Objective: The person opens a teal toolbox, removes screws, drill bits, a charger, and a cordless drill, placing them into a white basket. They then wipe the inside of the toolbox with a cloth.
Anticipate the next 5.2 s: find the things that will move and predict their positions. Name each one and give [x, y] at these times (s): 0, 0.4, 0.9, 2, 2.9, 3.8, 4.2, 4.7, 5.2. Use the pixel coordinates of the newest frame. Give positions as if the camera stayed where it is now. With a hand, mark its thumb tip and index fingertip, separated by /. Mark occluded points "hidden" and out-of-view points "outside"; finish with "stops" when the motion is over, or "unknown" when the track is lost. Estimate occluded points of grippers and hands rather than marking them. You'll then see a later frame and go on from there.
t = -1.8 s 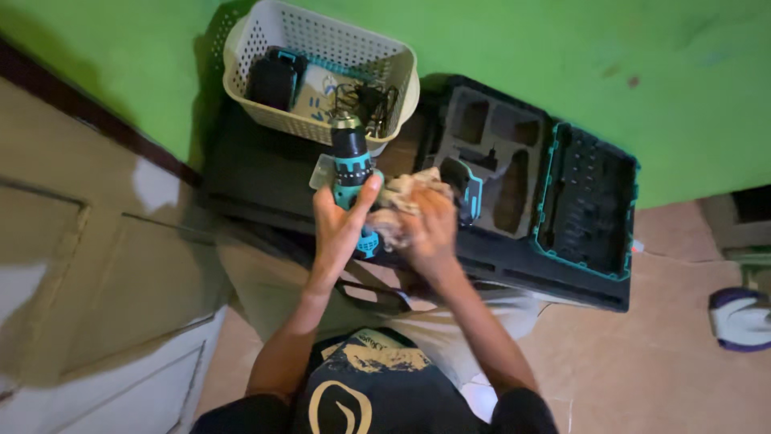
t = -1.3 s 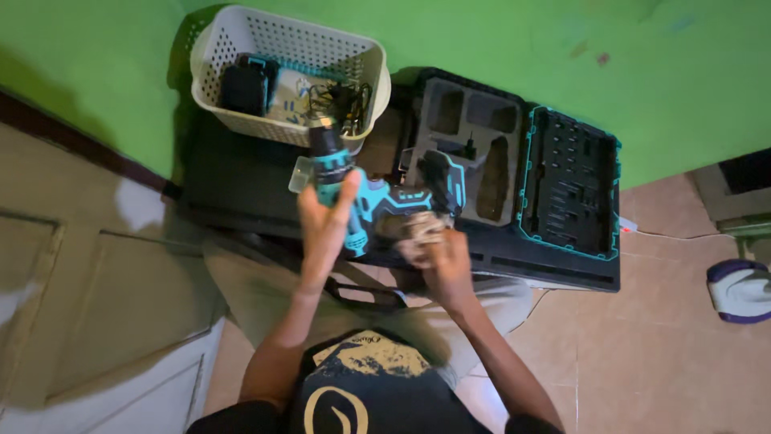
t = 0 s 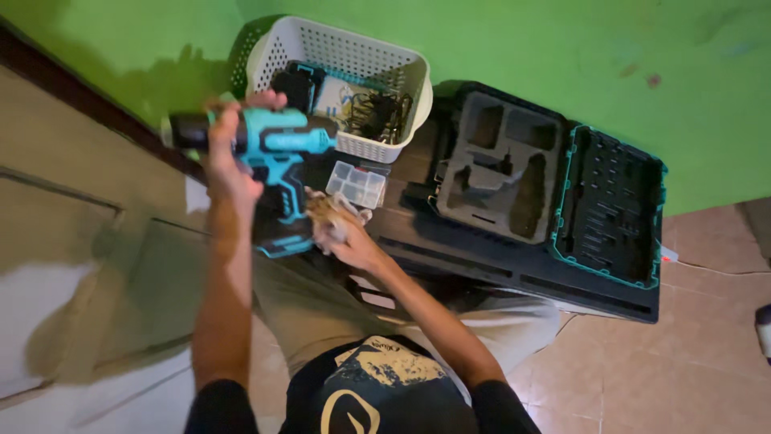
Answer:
teal and black cordless drill: [272, 154] [299, 65] [318, 73] [336, 80] [333, 73] stops
beige patterned cloth: [333, 217] [313, 213] [316, 213] [317, 212] [423, 251] [460, 163] [474, 149] [455, 218] [519, 241]
left hand: [227, 110]/[244, 99] outside/[282, 3] outside/[274, 12] [335, 17]/[326, 21] [304, 41]/[286, 30] [461, 213]/[436, 181] [454, 209]/[432, 176] [447, 234]/[444, 194] [451, 242]/[439, 193]
right hand: [328, 240]/[314, 216] [317, 238]/[307, 208] [317, 239]/[305, 205] [316, 236]/[309, 207] [445, 240]/[436, 226] [454, 192]/[453, 174] [467, 157]/[478, 131] [463, 237]/[455, 207] [522, 255]/[521, 233]

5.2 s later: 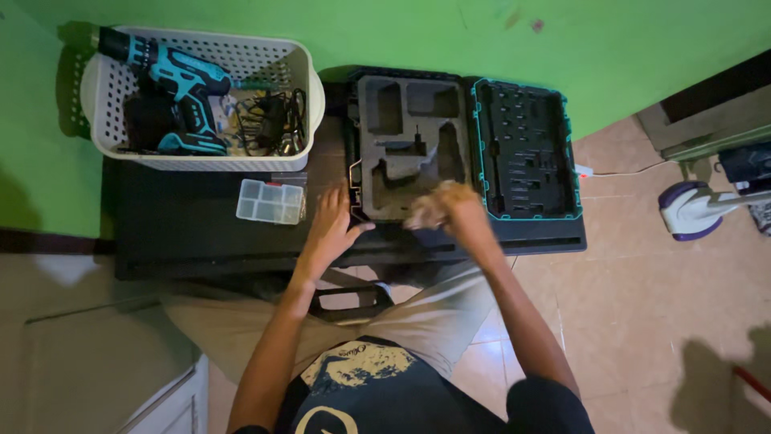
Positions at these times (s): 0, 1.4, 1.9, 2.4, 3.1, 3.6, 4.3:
beige patterned cloth: [436, 206] [478, 192] [473, 82] [500, 198] [544, 103] [561, 136] [545, 162]
left hand: [373, 227]/[345, 182] [393, 221]/[377, 186] [393, 217]/[378, 182] [396, 219]/[380, 183] [395, 217]/[378, 193] stops
right hand: [442, 220]/[435, 199] [496, 210]/[482, 185] [486, 92]/[492, 72] [518, 209]/[509, 189] [548, 122]/[550, 104] [564, 167]/[571, 153] [536, 174]/[552, 158]

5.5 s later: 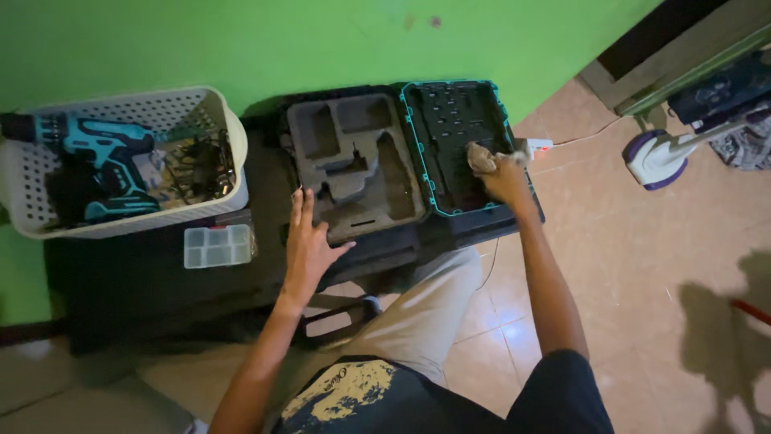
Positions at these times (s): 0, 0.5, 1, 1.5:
beige patterned cloth: [492, 160] [468, 167] [392, 192] [220, 266]
left hand: [349, 244]/[325, 227] [352, 241]/[327, 223] [246, 266]/[205, 249] [205, 278]/[196, 256]
right hand: [485, 172]/[491, 164] [472, 179]/[474, 157] [396, 198]/[399, 182] [233, 280]/[214, 254]

